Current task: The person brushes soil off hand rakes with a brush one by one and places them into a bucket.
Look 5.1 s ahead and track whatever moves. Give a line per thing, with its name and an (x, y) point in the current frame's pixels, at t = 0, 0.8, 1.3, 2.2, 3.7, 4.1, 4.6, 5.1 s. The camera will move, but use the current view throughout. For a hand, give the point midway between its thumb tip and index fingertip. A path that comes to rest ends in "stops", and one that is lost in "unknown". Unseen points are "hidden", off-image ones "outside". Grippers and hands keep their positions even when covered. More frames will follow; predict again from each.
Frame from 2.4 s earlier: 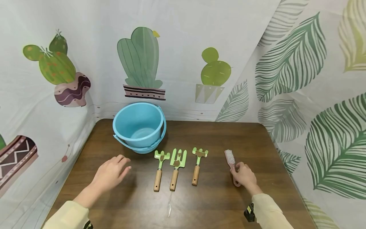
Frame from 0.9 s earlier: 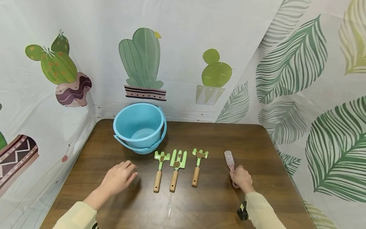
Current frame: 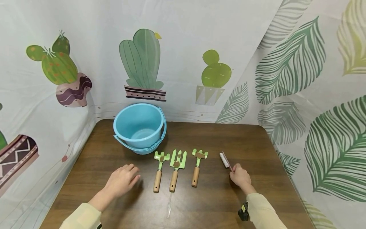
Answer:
left hand: (139, 175) (145, 177) (152, 177) (159, 178) (153, 178) (152, 178) stops

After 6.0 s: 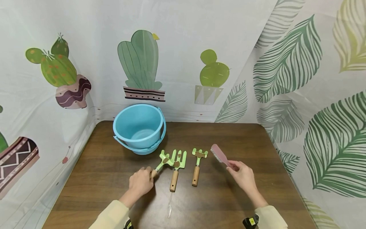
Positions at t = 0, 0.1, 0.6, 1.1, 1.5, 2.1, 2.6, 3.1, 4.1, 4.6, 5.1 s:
pink cleaning brush: (225, 161) (224, 160) (215, 159) (202, 157) (196, 156) (189, 160) (189, 160) (189, 161) (192, 165) stops
green hand rake with wooden handle: (157, 170) (157, 170) (163, 168) (167, 167) (169, 167) (171, 166) (173, 167) (173, 167) (171, 164) stops
left hand: (151, 178) (153, 178) (158, 175) (163, 173) (164, 173) (167, 172) (169, 174) (169, 174) (166, 172) stops
right hand: (230, 166) (228, 166) (219, 164) (206, 162) (200, 162) (194, 164) (193, 164) (193, 166) (196, 169) (199, 172) (199, 170)

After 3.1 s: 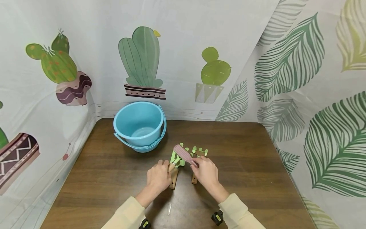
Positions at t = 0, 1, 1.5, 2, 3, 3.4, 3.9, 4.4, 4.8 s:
pink cleaning brush: (189, 159) (192, 163) (194, 164) (194, 162) (193, 162) (194, 163) (195, 167) (192, 160) (193, 159)
right hand: (193, 164) (196, 168) (199, 171) (199, 168) (197, 168) (198, 170) (200, 172) (198, 164) (199, 164)

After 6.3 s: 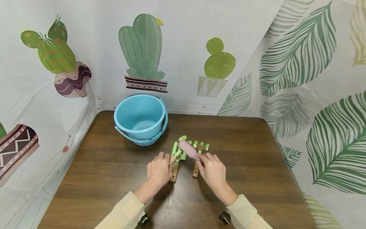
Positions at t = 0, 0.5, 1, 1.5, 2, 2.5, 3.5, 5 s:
pink cleaning brush: (194, 155) (197, 158) (197, 160) (195, 156) (195, 158) (197, 161) (204, 162) (206, 159)
right hand: (200, 159) (202, 162) (203, 165) (201, 161) (200, 163) (204, 167) (210, 166) (210, 164)

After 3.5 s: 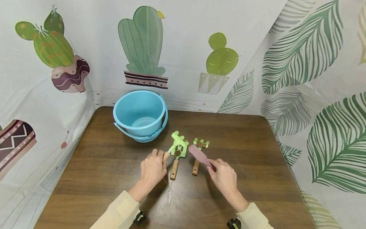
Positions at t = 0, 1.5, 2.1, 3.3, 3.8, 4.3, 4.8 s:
pink cleaning brush: (204, 160) (206, 157) (207, 155) (206, 153) (200, 154) (196, 155) (199, 154)
green hand rake with wooden handle: (168, 153) (171, 158) (174, 159) (177, 162) (179, 163) stops
left hand: (164, 160) (170, 163) (173, 166) (180, 170) (182, 171) (181, 174) (179, 176)
right hand: (210, 164) (211, 162) (211, 160) (210, 158) (204, 158) stops

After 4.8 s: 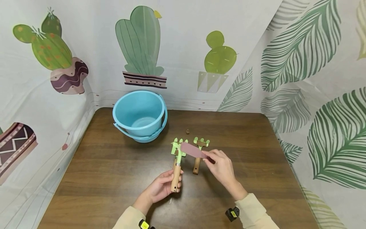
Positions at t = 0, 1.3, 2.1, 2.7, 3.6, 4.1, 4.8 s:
green hand rake with wooden handle: (178, 165) (176, 166) (178, 168) (176, 169) (175, 172) stops
left hand: (179, 175) (178, 175) (180, 178) (178, 178) (177, 181) stops
right hand: (204, 157) (210, 156) (207, 158) (211, 157) (212, 157) (208, 159) (212, 159)

